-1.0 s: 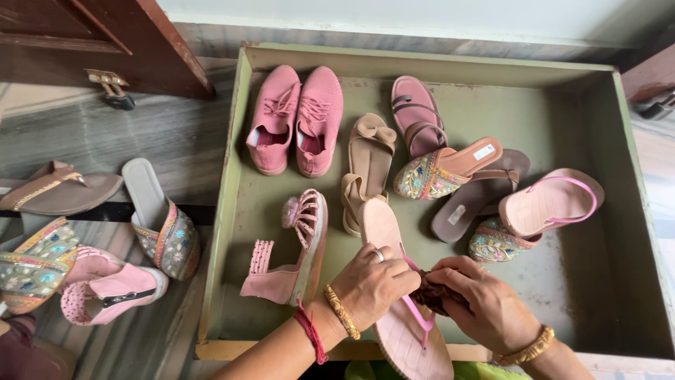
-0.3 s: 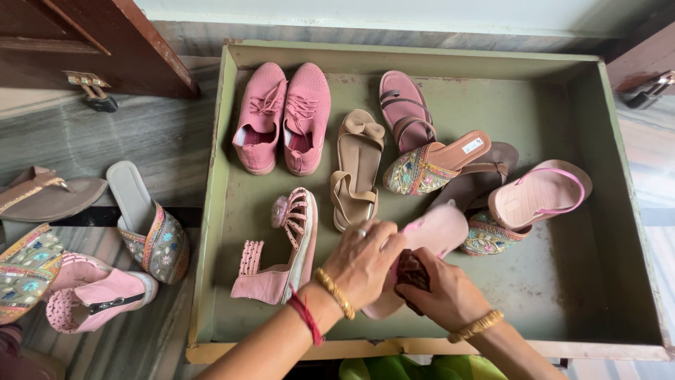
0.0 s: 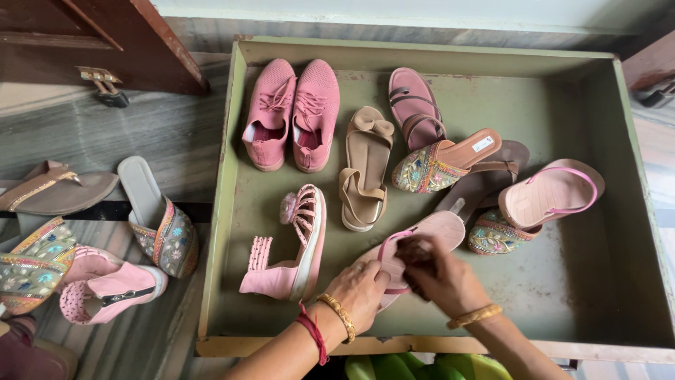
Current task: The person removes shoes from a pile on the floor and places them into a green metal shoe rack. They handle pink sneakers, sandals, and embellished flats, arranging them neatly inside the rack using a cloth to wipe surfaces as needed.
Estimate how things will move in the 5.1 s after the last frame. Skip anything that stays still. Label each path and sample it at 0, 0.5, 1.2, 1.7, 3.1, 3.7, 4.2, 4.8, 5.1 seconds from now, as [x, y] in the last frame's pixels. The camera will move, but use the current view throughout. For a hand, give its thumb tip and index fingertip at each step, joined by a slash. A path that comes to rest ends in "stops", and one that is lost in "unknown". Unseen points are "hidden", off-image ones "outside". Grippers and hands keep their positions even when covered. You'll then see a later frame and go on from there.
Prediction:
pale pink flip-flop with bright pink strap: [403, 256] [399, 260] [401, 261] [406, 291] [423, 284] [420, 250] [488, 153] stops
brown patterned cloth: [416, 256] [424, 244] [458, 231] [407, 236] [396, 254] [431, 264] [515, 168] [422, 227] [407, 231]
left hand: [373, 300]/[380, 282] [362, 312]/[376, 289] [378, 288]/[382, 283] [376, 286]/[382, 285] [368, 303]/[380, 296] [354, 252]/[352, 242] [364, 259]/[364, 251] [342, 244]/[337, 232] [211, 211]/[195, 199]
right hand: [409, 269]/[413, 241] [434, 246]/[416, 228] [466, 236]/[465, 209] [419, 244]/[410, 217] [402, 265]/[398, 258] [442, 266]/[425, 249] [530, 164]/[528, 162] [432, 227]/[422, 208] [418, 231]/[407, 212]

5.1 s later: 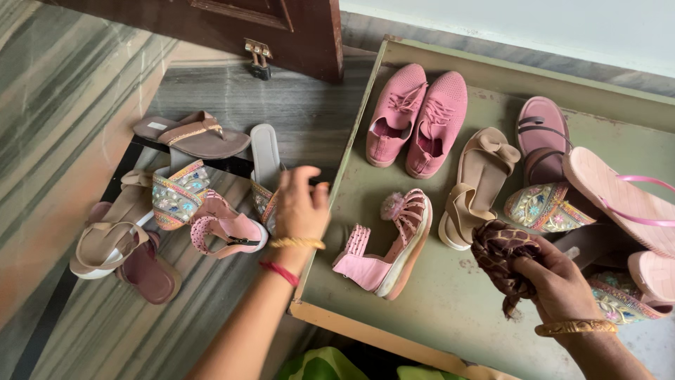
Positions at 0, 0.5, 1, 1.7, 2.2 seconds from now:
brown patterned cloth: [504, 258] [509, 262] [566, 264] [523, 247] [601, 220]
embellished mule with grey insole: [268, 179] [275, 173] [390, 136] [537, 211] [528, 234]
left hand: [323, 187]/[313, 172] [290, 163]/[277, 161] [310, 115]/[365, 117] [466, 195]/[524, 224] [500, 221]/[534, 218]
right hand: [518, 260]/[507, 239] [520, 263]/[510, 245] [583, 268]/[574, 242] [540, 265]/[544, 232] [616, 233]/[629, 202]

